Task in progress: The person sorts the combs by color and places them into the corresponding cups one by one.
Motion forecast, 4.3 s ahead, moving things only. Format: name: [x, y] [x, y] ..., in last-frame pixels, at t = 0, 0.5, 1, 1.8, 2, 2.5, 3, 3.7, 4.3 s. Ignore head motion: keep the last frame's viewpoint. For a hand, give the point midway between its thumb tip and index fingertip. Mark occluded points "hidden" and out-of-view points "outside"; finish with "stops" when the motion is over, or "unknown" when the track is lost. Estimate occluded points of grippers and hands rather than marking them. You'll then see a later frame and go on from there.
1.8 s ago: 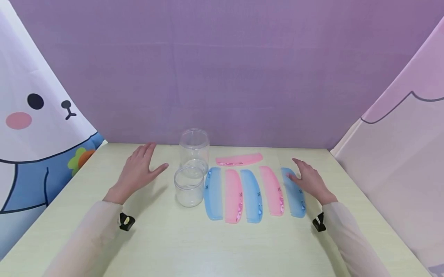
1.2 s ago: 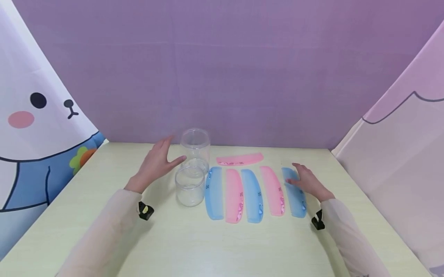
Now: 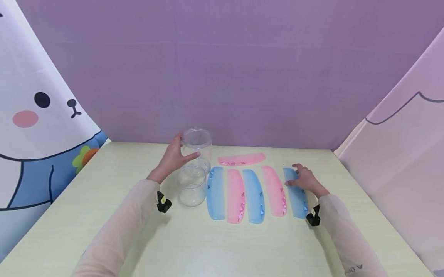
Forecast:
blue plastic comb: [297, 194] [297, 193] [296, 190] [297, 181] [293, 176] [281, 164] [266, 157] [250, 140] [238, 124]
right hand: [289, 174] [290, 173] [294, 169] [296, 157] [294, 153] [282, 143] [269, 134] [253, 121] [243, 105]

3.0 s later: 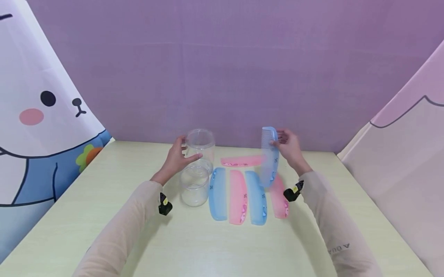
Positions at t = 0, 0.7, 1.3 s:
blue plastic comb: [269, 158] [253, 141] [242, 125]
right hand: [272, 136] [257, 122] [247, 106]

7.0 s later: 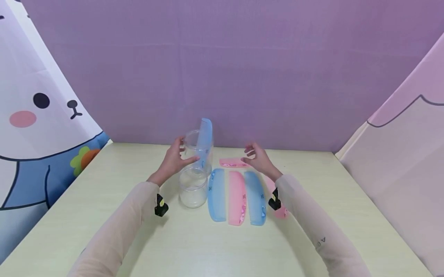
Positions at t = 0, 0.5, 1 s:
right hand: [242, 153] [249, 169] [248, 176]

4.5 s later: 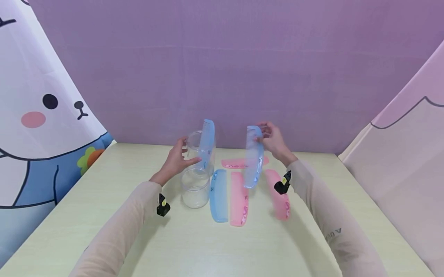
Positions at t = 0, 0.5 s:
blue plastic comb: [253, 157] [244, 140]
right hand: [255, 132] [248, 114]

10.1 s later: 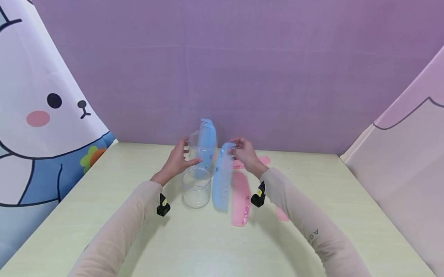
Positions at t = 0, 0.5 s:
blue plastic comb: [222, 177] [228, 155]
right hand: [228, 147] [237, 127]

